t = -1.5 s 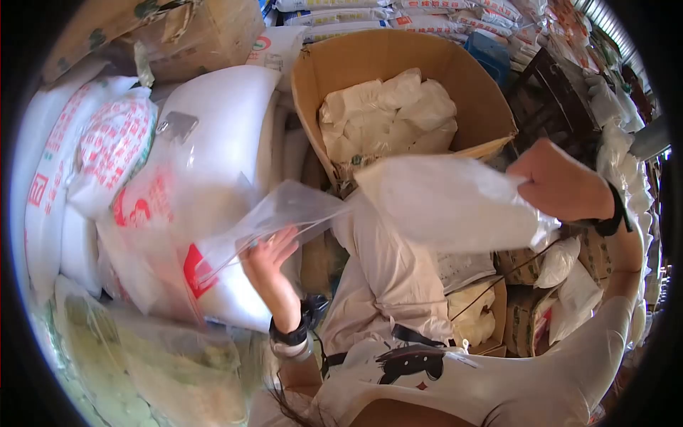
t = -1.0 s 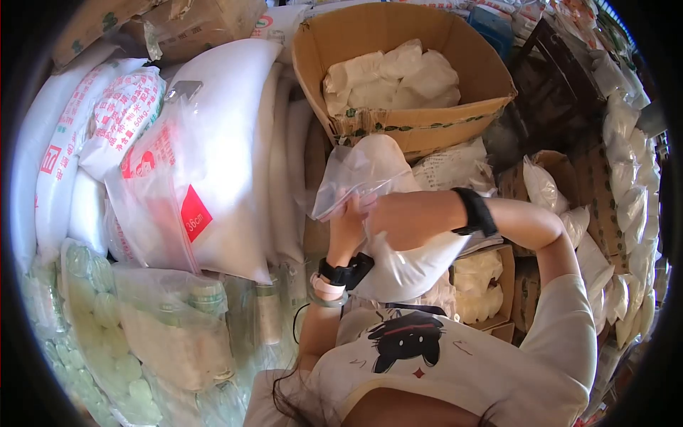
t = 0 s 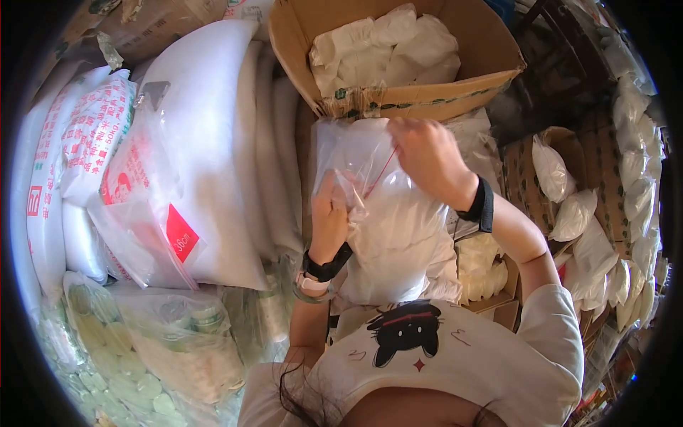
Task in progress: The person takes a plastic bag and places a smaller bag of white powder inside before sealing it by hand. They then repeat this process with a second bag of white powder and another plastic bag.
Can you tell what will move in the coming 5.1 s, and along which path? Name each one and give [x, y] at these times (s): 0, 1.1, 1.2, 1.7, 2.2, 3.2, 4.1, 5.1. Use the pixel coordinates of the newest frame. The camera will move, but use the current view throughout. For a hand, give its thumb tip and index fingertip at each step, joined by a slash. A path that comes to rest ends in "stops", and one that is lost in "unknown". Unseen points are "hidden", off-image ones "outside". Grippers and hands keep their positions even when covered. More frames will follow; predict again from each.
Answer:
bag of white powder: [393, 240] [393, 240] [393, 240] [393, 240] [393, 240] [447, 246] [425, 240] [417, 236]
clear zip bag with red seal line: [355, 162] [385, 144] [395, 147] [414, 160] [388, 176] [456, 178] [432, 171] [418, 181]
left hand: [341, 183]/[348, 177] [318, 167]/[323, 139] [332, 174]/[337, 141] [369, 191]/[377, 156] [332, 227]/[331, 205] [393, 226]/[394, 216] [381, 229]/[387, 211] [388, 229]/[390, 217]
right hand: [400, 142]/[398, 133] [452, 140]/[451, 137] [458, 148]/[447, 139] [463, 188]/[458, 174] [433, 220]/[429, 202] [469, 236]/[467, 225] [450, 231]/[447, 220] [445, 234]/[438, 222]

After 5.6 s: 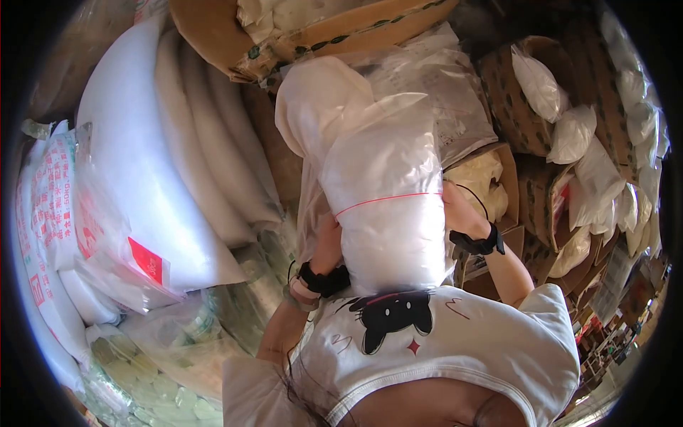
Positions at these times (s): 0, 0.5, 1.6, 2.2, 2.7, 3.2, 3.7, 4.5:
bag of white powder: [390, 203] [395, 207] [362, 221] [357, 183] [357, 175] [357, 169] [364, 169] [354, 303]
clear zip bag with red seal line: [379, 144] [386, 147] [354, 200] [349, 162] [351, 161] [357, 163] [364, 166] [380, 286]
left hand: [357, 216]/[363, 207] [355, 228]/[356, 220] [311, 227]/[321, 254] [312, 184]/[314, 207] [317, 200]/[319, 193] [303, 167]/[302, 168] [308, 171]/[312, 162] [253, 321]/[250, 320]
right hand: [422, 201]/[413, 194] [431, 218]/[427, 211] [435, 219]/[447, 241] [415, 151]/[426, 162] [422, 185]/[416, 180] [407, 142]/[413, 137] [411, 129]/[407, 126] [541, 277]/[543, 275]

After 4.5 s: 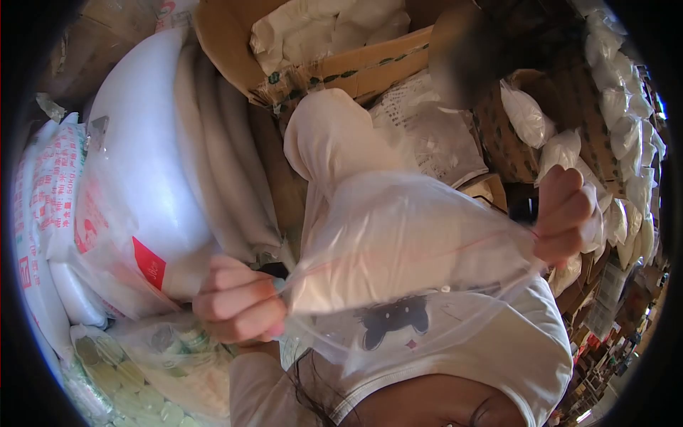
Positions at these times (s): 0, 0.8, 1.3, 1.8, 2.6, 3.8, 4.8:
bag of white powder: [400, 246] [414, 260] [413, 254] [412, 340] [360, 207] [359, 197] [358, 200]
clear zip bag with red seal line: [406, 256] [421, 257] [416, 249] [423, 348] [359, 188] stops
left hand: [283, 302]/[279, 302] [278, 259]/[294, 267] [288, 265]/[293, 267] [296, 356]/[293, 364] [272, 138]/[275, 129] [272, 145]/[274, 147] [279, 142]/[285, 139]
right hand: [532, 248]/[533, 247] [514, 243]/[526, 232] [523, 217]/[521, 223] [553, 273]/[541, 267] [438, 126]/[432, 115] [425, 126]/[427, 125] [410, 129]/[410, 123]

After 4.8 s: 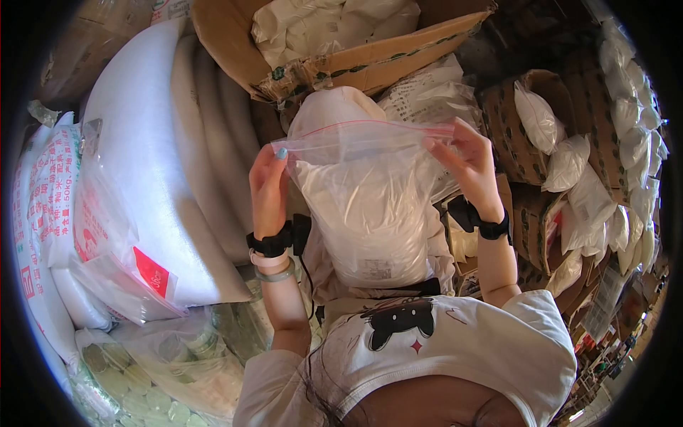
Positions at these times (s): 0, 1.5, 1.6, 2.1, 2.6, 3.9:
left hand: [285, 151]/[292, 147] [346, 149]/[354, 126] [346, 150]/[350, 135] [351, 144]/[355, 139] [343, 149]/[346, 137] [332, 148]/[338, 138]
right hand: [429, 143]/[428, 136] [410, 141]/[411, 136] [412, 143]/[413, 139] [389, 146]/[400, 141] [391, 144]/[397, 140] [368, 144]/[373, 135]

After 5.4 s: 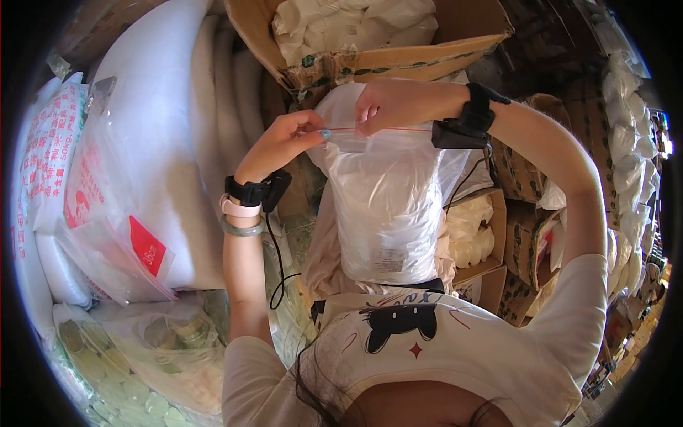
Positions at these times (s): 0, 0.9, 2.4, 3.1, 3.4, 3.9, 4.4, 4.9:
left hand: [324, 135]/[325, 135] [315, 130]/[314, 133] [309, 132]/[308, 138] [307, 136]/[311, 139] [308, 137]/[312, 139] [311, 138]/[314, 135] [335, 139]/[339, 133] [333, 136]/[333, 133]
right hand: [362, 134]/[369, 132] [337, 135]/[351, 136] [330, 138]/[340, 140] [320, 140]/[339, 136] [334, 139]/[349, 136] [351, 137]/[358, 133] [349, 140]/[353, 136] [368, 138]/[371, 135]

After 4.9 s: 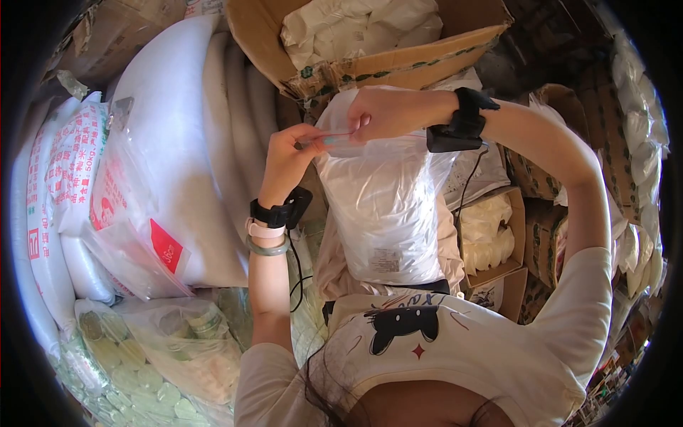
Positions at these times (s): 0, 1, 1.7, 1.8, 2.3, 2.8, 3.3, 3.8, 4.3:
bag of white powder: [382, 216] [384, 215] [393, 216] [390, 220] [409, 230] [449, 222] [430, 204] [422, 210] [431, 210]
clear zip bag with red seal line: [383, 205] [384, 204] [389, 201] [386, 207] [404, 216] [448, 210] [430, 200] [422, 205] [432, 200]
left hand: [326, 142]/[327, 139] [320, 141]/[319, 140] [297, 169]/[297, 152] [309, 197]/[324, 181] [357, 221]/[339, 183] [393, 196]/[377, 169] [377, 212]/[370, 176] [381, 226]/[376, 181] [390, 231]/[368, 198]
right hand: [354, 142]/[361, 139] [444, 140]/[447, 137] [438, 150]/[436, 128] [426, 163]/[423, 133] [469, 193]/[461, 180] [511, 191]/[521, 168] [468, 184]/[494, 156] [474, 167]/[461, 143] [486, 166]/[459, 149]

